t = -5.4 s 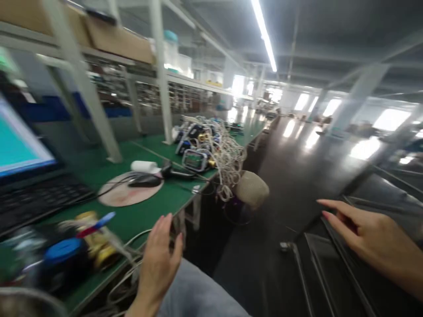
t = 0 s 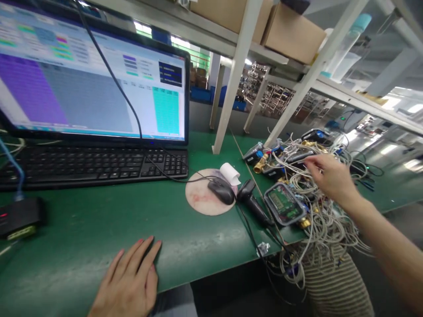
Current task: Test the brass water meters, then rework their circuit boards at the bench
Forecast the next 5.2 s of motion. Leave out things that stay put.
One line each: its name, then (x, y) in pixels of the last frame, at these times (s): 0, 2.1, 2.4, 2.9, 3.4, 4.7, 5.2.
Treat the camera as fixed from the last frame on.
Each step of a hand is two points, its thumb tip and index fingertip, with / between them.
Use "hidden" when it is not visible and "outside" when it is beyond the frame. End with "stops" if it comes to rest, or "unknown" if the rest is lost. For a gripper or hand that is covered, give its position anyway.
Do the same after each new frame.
right hand: (306, 167)/(304, 165) outside outside outside outside unknown

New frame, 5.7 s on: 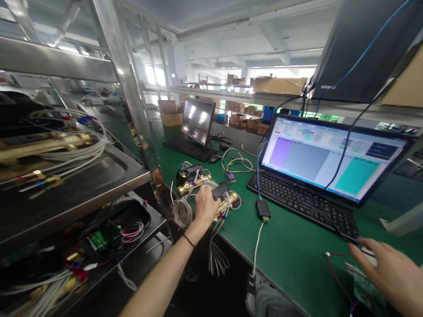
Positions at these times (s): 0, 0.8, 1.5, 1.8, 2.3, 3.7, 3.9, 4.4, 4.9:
brass water meter with open black housing: (223, 199) (226, 218) (225, 218) (225, 220) (224, 217) (227, 214) (227, 215) (224, 218) (223, 219)
left hand: (216, 197)/(216, 195) (220, 205)/(223, 207) (209, 190)/(212, 194) (204, 194)/(206, 196) (206, 202)/(205, 208) (226, 219)/(221, 202) (217, 219)/(212, 203) (216, 221)/(212, 209) (202, 202)/(201, 199)

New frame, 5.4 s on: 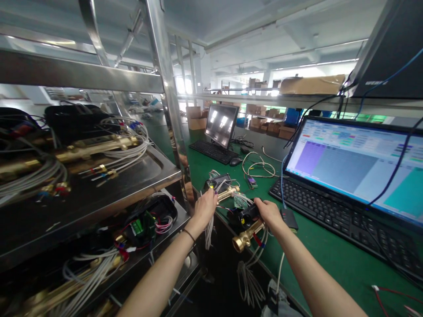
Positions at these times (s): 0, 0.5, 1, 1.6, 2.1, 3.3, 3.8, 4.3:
brass water meter with open black housing: (247, 225) (244, 226) (243, 225) (244, 226) (247, 225) outside outside outside
brass water meter with open black housing: (221, 188) (224, 192) (225, 193) (226, 191) (230, 185) (220, 196) (274, 231) (327, 267)
left hand: (216, 195)/(216, 198) (214, 197)/(214, 198) (214, 188)/(215, 188) (225, 191)/(220, 181) (226, 187)/(224, 182) (220, 196)/(195, 181) unknown
right hand: (255, 199)/(255, 209) (258, 209)/(256, 212) (259, 210)/(258, 214) (259, 209)/(258, 214) (262, 212)/(258, 210) (323, 309)/(295, 270) outside outside

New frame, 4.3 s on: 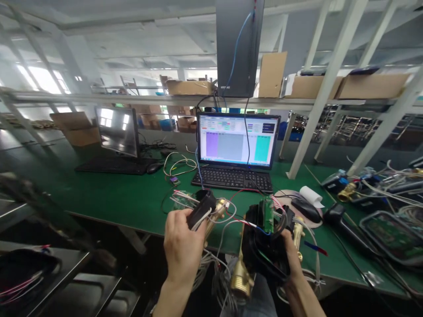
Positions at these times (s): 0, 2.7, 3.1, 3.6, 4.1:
brass water meter with open black housing: (290, 227) (290, 227) (291, 229) (297, 235) (284, 233)
brass water meter with open black housing: (261, 247) (248, 224) (247, 219) (241, 216) (240, 217)
left hand: (203, 216)/(194, 214) (246, 245)/(246, 239) (243, 238)/(245, 234) (241, 233)/(242, 233) (243, 237)/(245, 234)
right hand: (276, 227)/(265, 229) (269, 226)/(266, 226) (303, 221)/(312, 216) (299, 228)/(300, 227) (256, 229)/(260, 226)

